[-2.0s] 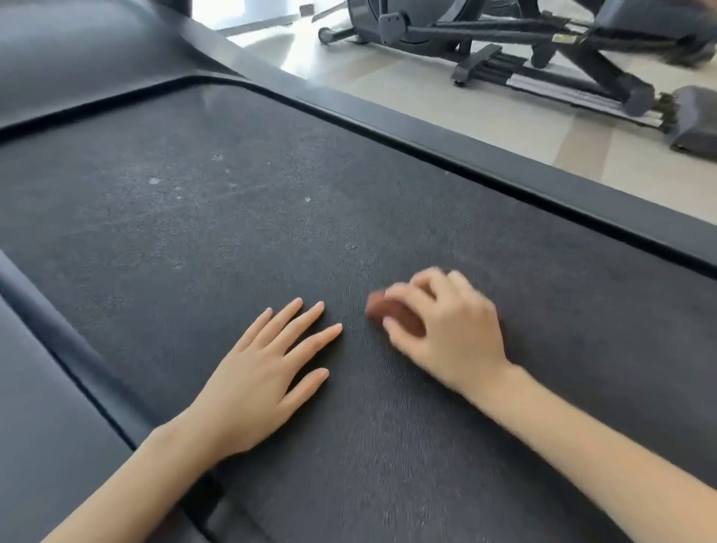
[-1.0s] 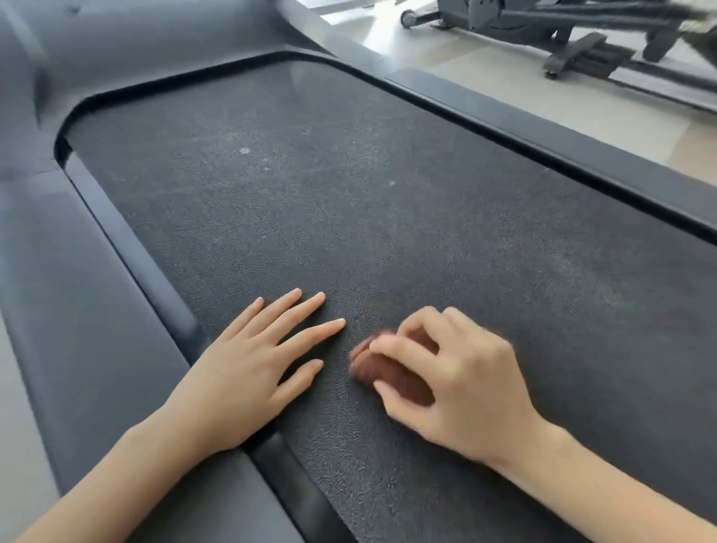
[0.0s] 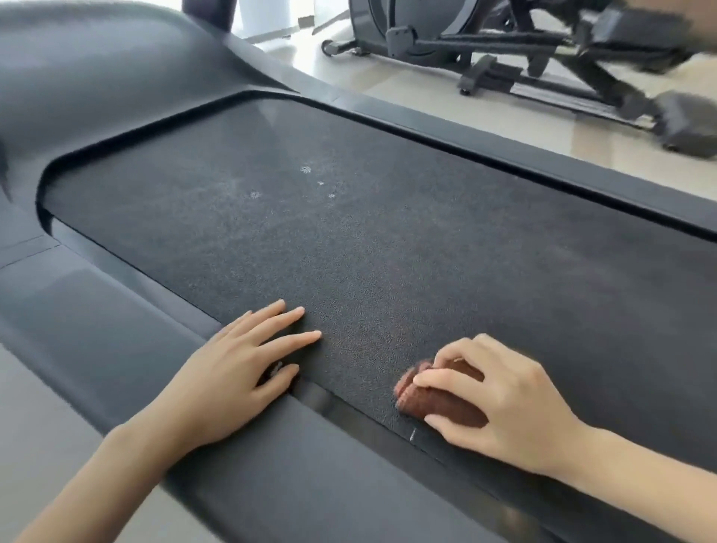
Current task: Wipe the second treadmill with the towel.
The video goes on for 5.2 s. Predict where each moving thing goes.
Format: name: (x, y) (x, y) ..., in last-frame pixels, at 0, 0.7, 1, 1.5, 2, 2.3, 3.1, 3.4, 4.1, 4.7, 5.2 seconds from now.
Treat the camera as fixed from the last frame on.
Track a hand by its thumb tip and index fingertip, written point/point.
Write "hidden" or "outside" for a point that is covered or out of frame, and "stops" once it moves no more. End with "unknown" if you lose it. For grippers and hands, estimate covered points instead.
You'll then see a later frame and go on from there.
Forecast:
reddish-brown towel: (440, 402) (347, 375) (296, 302) (265, 227) (373, 244) (390, 179) (316, 160) (299, 154) (230, 207) (216, 244) (164, 240)
left hand: (300, 363)/(325, 327) (259, 336)/(256, 284) (248, 333)/(224, 278) (246, 332)/(225, 275) (301, 307)/(278, 260) (311, 293)/(291, 254) (255, 261)/(248, 223) (257, 258)/(248, 220) (164, 255)/(153, 225) (171, 264)/(157, 233) (101, 242)/(82, 217)
right hand: (427, 408)/(420, 375) (328, 384)/(331, 356) (282, 313)/(286, 292) (253, 232)/(260, 217) (361, 250)/(363, 233) (381, 185)/(386, 172) (308, 163)/(318, 151) (291, 158)/(300, 149) (219, 215)/(221, 201) (210, 253)/(214, 237) (154, 253)/(155, 234)

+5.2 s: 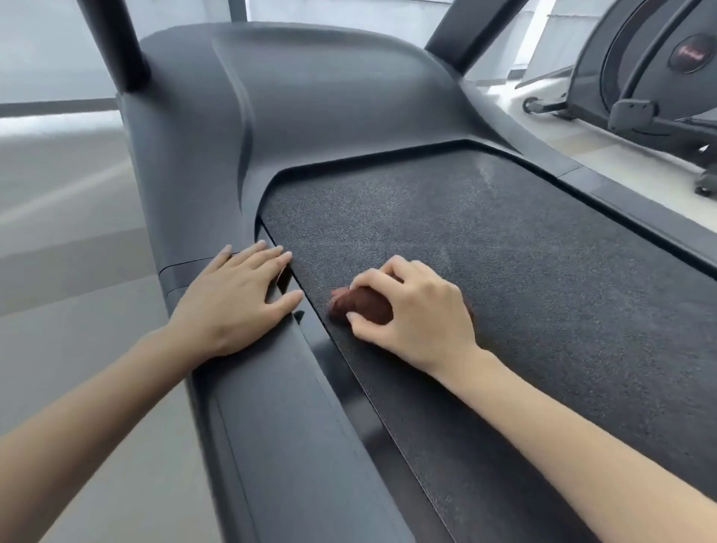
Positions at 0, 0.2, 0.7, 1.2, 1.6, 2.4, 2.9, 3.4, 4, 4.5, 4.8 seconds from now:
reddish-brown towel: (365, 306) (347, 239) (351, 283) (322, 189) (378, 309) (428, 203) outside hidden hidden hidden hidden
left hand: (305, 284)/(294, 243) (301, 286)/(289, 240) (302, 289)/(293, 248) (305, 285)/(301, 238) (315, 307)/(319, 263) (393, 340)/(379, 265) (393, 363)/(389, 304) unknown
right hand: (351, 317)/(358, 294) (332, 250)/(342, 230) (336, 292)/(343, 271) (310, 197)/(321, 182) (365, 322)/(373, 299) (419, 208)/(432, 196) outside unknown

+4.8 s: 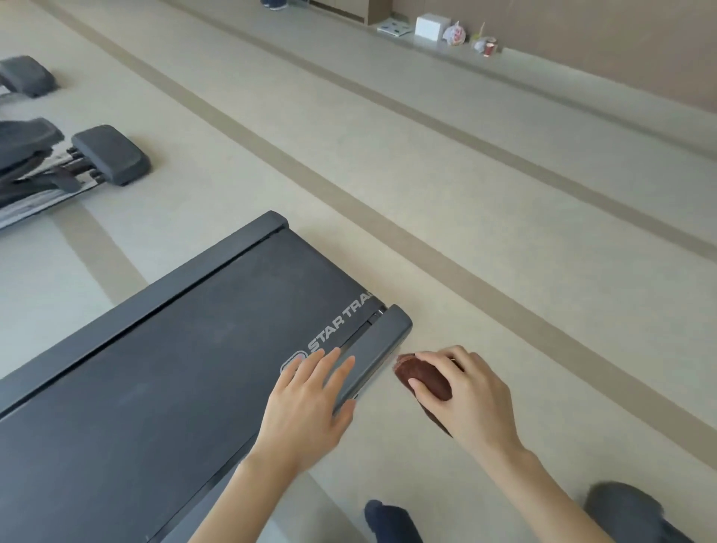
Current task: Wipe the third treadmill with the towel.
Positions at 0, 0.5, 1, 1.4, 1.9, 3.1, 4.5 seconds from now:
reddish-brown towel: (427, 377) outside outside outside outside hidden hidden
left hand: (347, 406)/(342, 371) (515, 522)/(484, 416) outside outside outside outside unknown
right hand: (415, 384)/(421, 362) (706, 514)/outside outside outside outside unknown

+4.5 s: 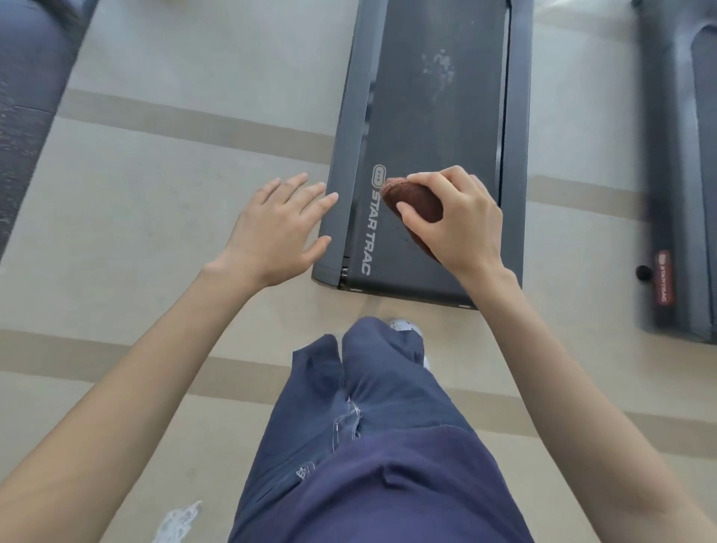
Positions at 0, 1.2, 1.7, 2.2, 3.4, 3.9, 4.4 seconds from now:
reddish-brown towel: (416, 202) outside outside outside outside outside outside
left hand: (325, 234)/(328, 191) outside outside outside outside outside outside
right hand: (403, 201)/(409, 184) outside outside outside outside outside outside

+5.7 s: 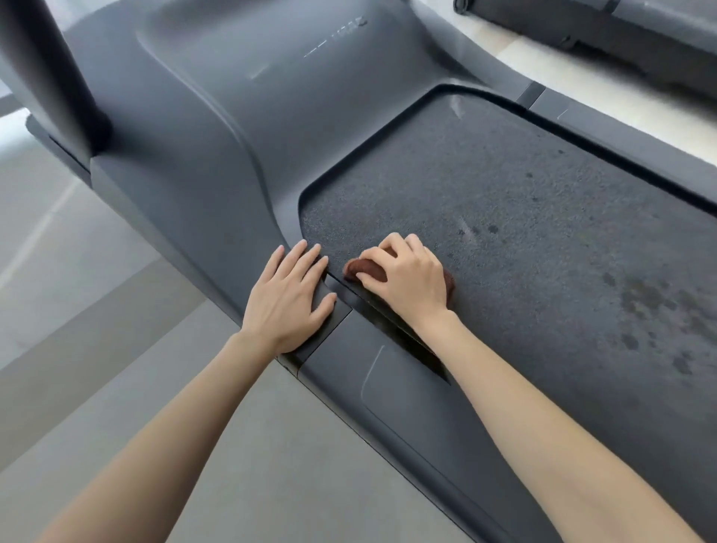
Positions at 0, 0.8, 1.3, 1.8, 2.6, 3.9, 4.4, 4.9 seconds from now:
reddish-brown towel: (369, 271) (364, 298) (390, 234) (423, 288) (455, 290) (485, 208) (540, 354) (576, 319)
left hand: (334, 291)/(322, 256) (333, 288)/(324, 257) (366, 278)/(353, 240) (363, 276)/(353, 242) (360, 279)/(354, 246) (443, 266)/(433, 233) (480, 295)/(469, 259) (508, 309)/(496, 270)
right hand: (360, 273)/(368, 262) (356, 293)/(365, 286) (387, 232)/(397, 225) (418, 288)/(423, 275) (447, 291)/(455, 280) (482, 209)/(493, 203) (535, 353)/(541, 342) (573, 322)/(585, 309)

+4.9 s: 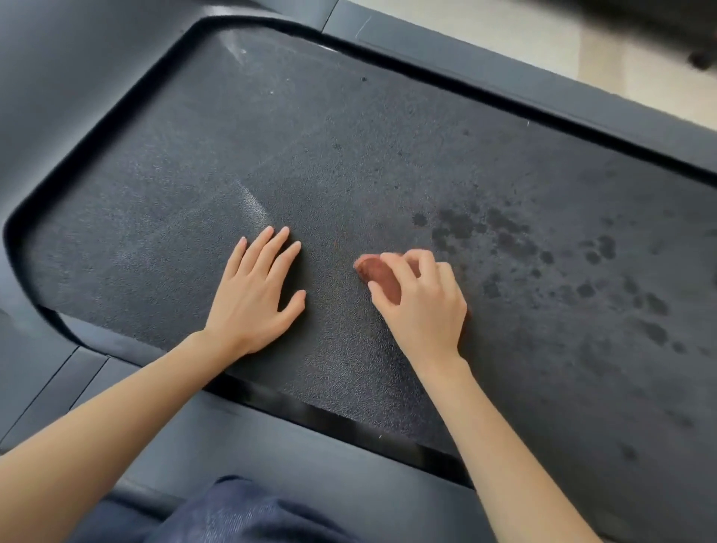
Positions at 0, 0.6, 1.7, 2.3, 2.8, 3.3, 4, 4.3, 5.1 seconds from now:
reddish-brown towel: (381, 275) (430, 213) (476, 395) (388, 346) (467, 265) (466, 370) (521, 299) (493, 413) (548, 341)
left hand: (304, 290)/(294, 244) (355, 301)/(352, 256) (389, 322)/(401, 277) (378, 312)/(388, 276) (397, 317)/(406, 273) (435, 326)/(446, 280) (456, 331)/(473, 284) (491, 345)/(512, 297) (500, 349)/(518, 301)
right hand: (377, 281)/(388, 262) (427, 215)/(439, 202) (468, 392)/(478, 374) (380, 347)/(392, 329) (460, 265)/(475, 253) (456, 364)/(472, 353) (509, 298)/(527, 289) (486, 409)/(500, 399) (537, 342)/(559, 334)

